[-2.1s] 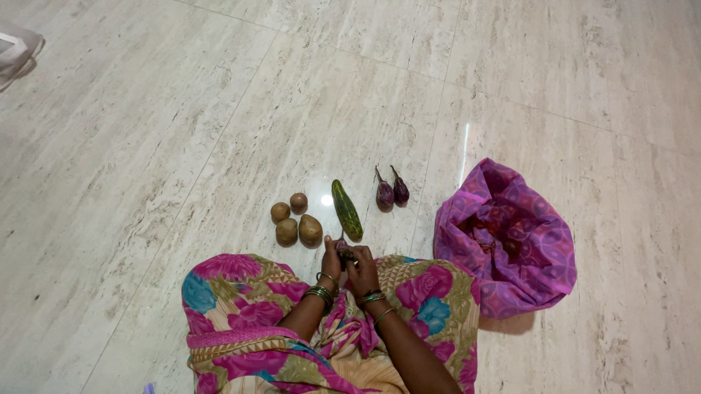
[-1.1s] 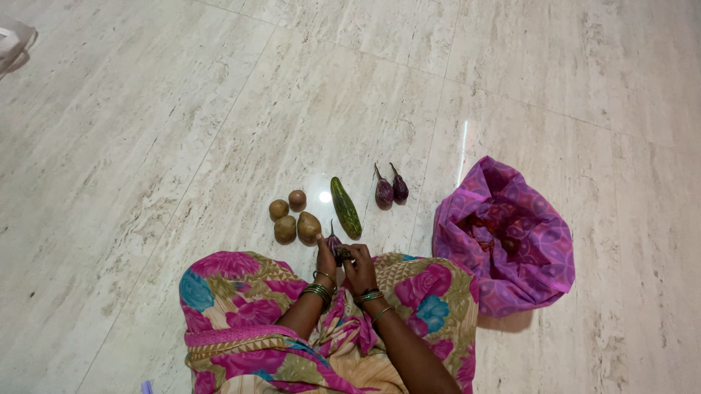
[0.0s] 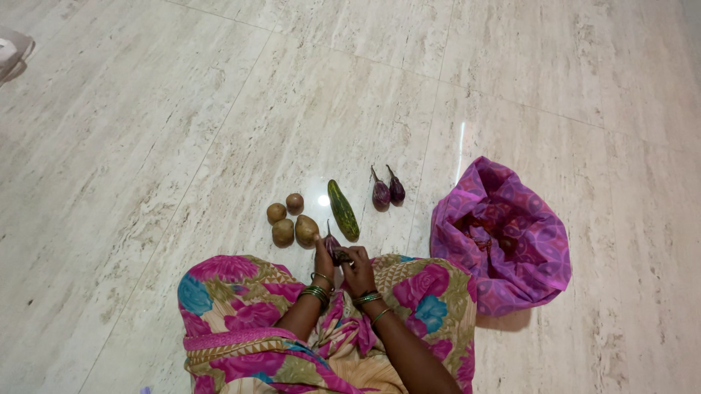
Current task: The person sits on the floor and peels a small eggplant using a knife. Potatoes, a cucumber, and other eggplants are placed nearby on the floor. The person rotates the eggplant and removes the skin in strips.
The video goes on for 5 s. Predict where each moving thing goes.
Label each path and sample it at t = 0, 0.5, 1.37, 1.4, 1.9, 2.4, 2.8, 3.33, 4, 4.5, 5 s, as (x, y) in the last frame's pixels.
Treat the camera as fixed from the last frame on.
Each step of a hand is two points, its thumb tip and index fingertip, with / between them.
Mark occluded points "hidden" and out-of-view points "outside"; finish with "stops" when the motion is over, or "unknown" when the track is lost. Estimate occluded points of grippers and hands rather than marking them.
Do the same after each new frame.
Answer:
small purple striped eggplant: (332, 246) (347, 254) (339, 248) (343, 250) (332, 249) (332, 247) (353, 257) (353, 259) (349, 257) (354, 261) (345, 256)
small dark mottled hand tool: (342, 256) (359, 248) (347, 255) (352, 251) (339, 261) (340, 260) (362, 246) (363, 246) (359, 247) (364, 246) (353, 249)
left hand: (314, 235)/(337, 238) (333, 238)/(354, 245) (324, 235)/(343, 241) (328, 235)/(348, 241) (313, 238)/(333, 241) (313, 235)/(330, 236) (349, 243)/(358, 246) (348, 244)/(357, 244) (345, 242)/(350, 242) (350, 244)/(356, 246) (336, 238)/(349, 241)
right hand: (344, 261)/(340, 249) (358, 251)/(356, 238) (351, 259)/(347, 246) (353, 257)/(351, 244) (342, 265)/(336, 251) (342, 263)/(335, 252) (362, 252)/(360, 237) (361, 251)/(359, 238) (359, 252)/(356, 239) (364, 249)/(362, 236) (355, 256)/(351, 242)

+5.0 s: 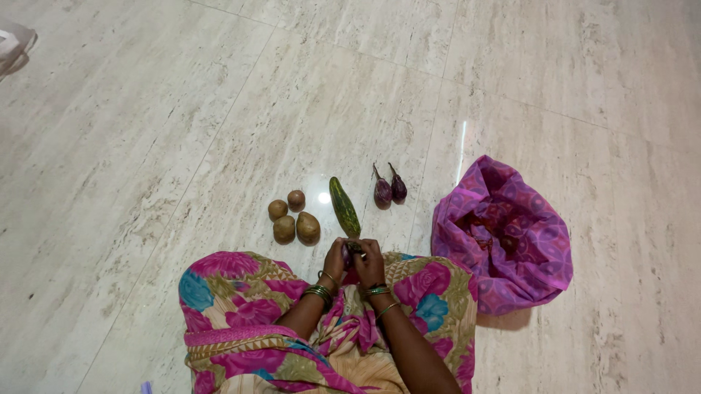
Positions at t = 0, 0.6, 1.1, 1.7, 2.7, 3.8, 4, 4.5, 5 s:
small purple striped eggplant: (346, 255) (347, 254) (341, 247) (334, 246) (340, 246) (354, 254) (334, 243) (346, 253) (354, 256)
small dark mottled hand tool: (355, 247) (356, 247) (345, 258) (343, 261) (351, 251) (364, 244) (341, 257) (360, 245) (366, 244)
left hand: (338, 236)/(351, 240) (334, 235)/(352, 241) (324, 234)/(345, 241) (316, 236)/(333, 239) (326, 230)/(345, 238) (348, 242)/(357, 239) (323, 233)/(332, 234) (341, 238)/(347, 238) (347, 240)/(356, 240)
right hand: (357, 255)/(353, 240) (357, 254)/(354, 240) (347, 260)/(343, 247) (343, 263)/(338, 250) (353, 258)/(348, 243) (364, 250)/(363, 237) (344, 263)/(337, 249) (358, 249)/(356, 236) (366, 249)/(364, 235)

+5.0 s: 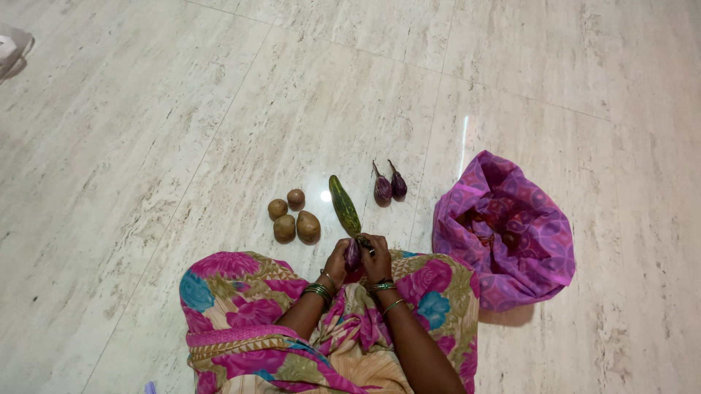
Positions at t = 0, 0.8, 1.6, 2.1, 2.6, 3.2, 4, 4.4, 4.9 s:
small purple striped eggplant: (353, 254) (338, 248) (338, 243) (332, 244) (341, 248) (346, 251) (328, 245) (341, 255) (338, 256)
small dark mottled hand tool: (364, 242) (349, 248) (340, 254) (338, 255) (351, 249) (357, 242) (334, 259) (353, 244) (349, 250)
left hand: (345, 238)/(354, 238) (334, 234)/(339, 235) (328, 236)/(339, 240) (324, 234)/(333, 238) (334, 235)/(344, 238) (342, 234)/(346, 236) (316, 233)/(330, 238) (325, 233)/(349, 239) (320, 233)/(344, 244)
right hand: (364, 247)/(362, 233) (349, 256)/(345, 241) (344, 260)/(339, 246) (342, 260)/(337, 246) (353, 256)/(348, 240) (356, 247)/(355, 234) (337, 264)/(333, 251) (352, 249)/(350, 237) (351, 256)/(347, 244)

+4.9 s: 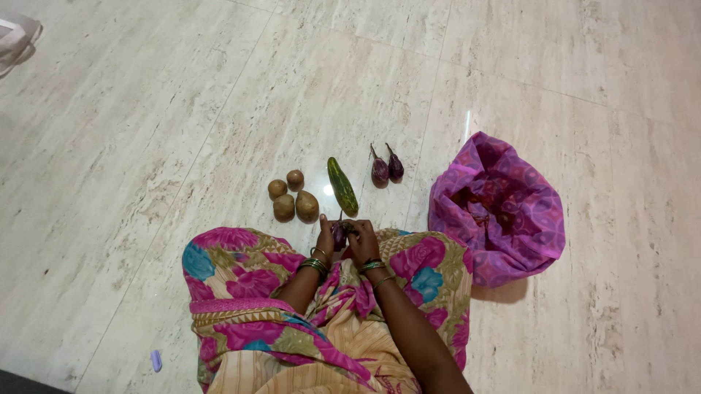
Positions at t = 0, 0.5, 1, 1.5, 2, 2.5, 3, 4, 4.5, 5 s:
small purple striped eggplant: (338, 235) (321, 231) (319, 232) (325, 233) (332, 235) (339, 237) (339, 241) (330, 235) (325, 236) (325, 231)
small dark mottled hand tool: (348, 228) (333, 237) (329, 243) (336, 237) (343, 236) (346, 230) (349, 230) (342, 235) (333, 239) (331, 242)
left hand: (321, 213)/(345, 224) (298, 217)/(324, 224) (296, 217)/(316, 219) (307, 213)/(331, 222) (317, 213)/(340, 229) (326, 216)/(345, 227) (331, 217)/(346, 231) (326, 216)/(334, 226) (317, 221)/(326, 226) (318, 215)/(324, 215)
right hand: (351, 233)/(346, 222) (337, 243)/(331, 233) (332, 248)/(325, 235) (336, 241)/(333, 230) (341, 241)/(339, 229) (345, 234)/(345, 223) (345, 232)/(346, 222) (338, 237)/(337, 228) (332, 242)/(329, 233) (331, 246)/(326, 236)

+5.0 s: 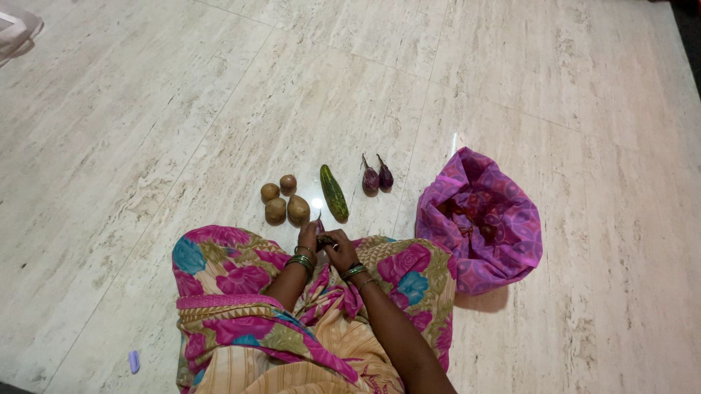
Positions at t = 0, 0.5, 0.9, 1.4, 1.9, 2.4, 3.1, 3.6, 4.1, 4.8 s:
small purple striped eggplant: (320, 231) (333, 237) (328, 234) (316, 229) (324, 233) (332, 236) (322, 228) (332, 233) stops
small dark mottled hand tool: (326, 241) (346, 228) (338, 232) (326, 240) (335, 233) (343, 229) (328, 238) (342, 230) (352, 226) (346, 228)
left hand: (314, 215)/(320, 216) (333, 219)/(337, 220) (325, 219)/(331, 223) (307, 215)/(317, 220) (322, 212)/(327, 217) (329, 219)/(333, 220) (313, 211)/(321, 216) (321, 213)/(336, 225) (327, 213)/(346, 227) (321, 212)/(340, 225)
right hand: (326, 244)/(321, 234) (342, 229)/(345, 219) (336, 234)/(335, 225) (327, 243)/(322, 233) (332, 238)/(330, 227) (340, 232)/(339, 223) (331, 243)/(327, 231) (340, 232)/(339, 222) (349, 228)/(350, 218) (343, 230)/(344, 219)

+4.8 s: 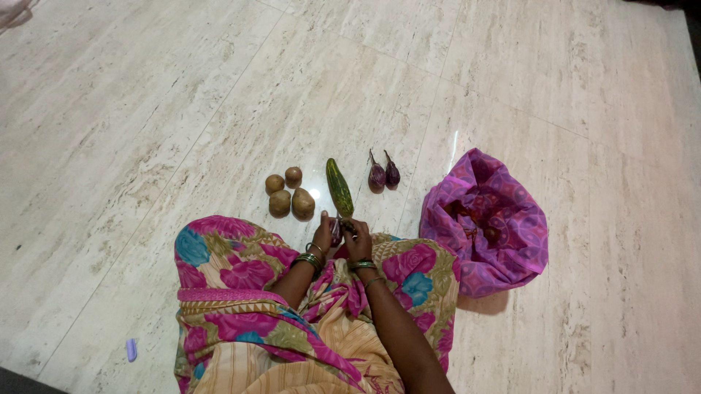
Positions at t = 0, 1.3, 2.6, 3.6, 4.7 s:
small purple striped eggplant: (336, 231) (319, 225) (318, 225) (322, 244) (347, 276)
small dark mottled hand tool: (348, 227) (329, 237) (327, 242) (329, 259) (358, 312)
left hand: (323, 209)/(341, 222) (301, 208)/(320, 214) (302, 208)/(313, 209) (319, 226)/(323, 236) (337, 266)/(349, 258)
right hand: (345, 229)/(347, 217) (330, 242)/(325, 229) (328, 245)/(322, 234) (328, 260)/(325, 249) (363, 320)/(359, 301)

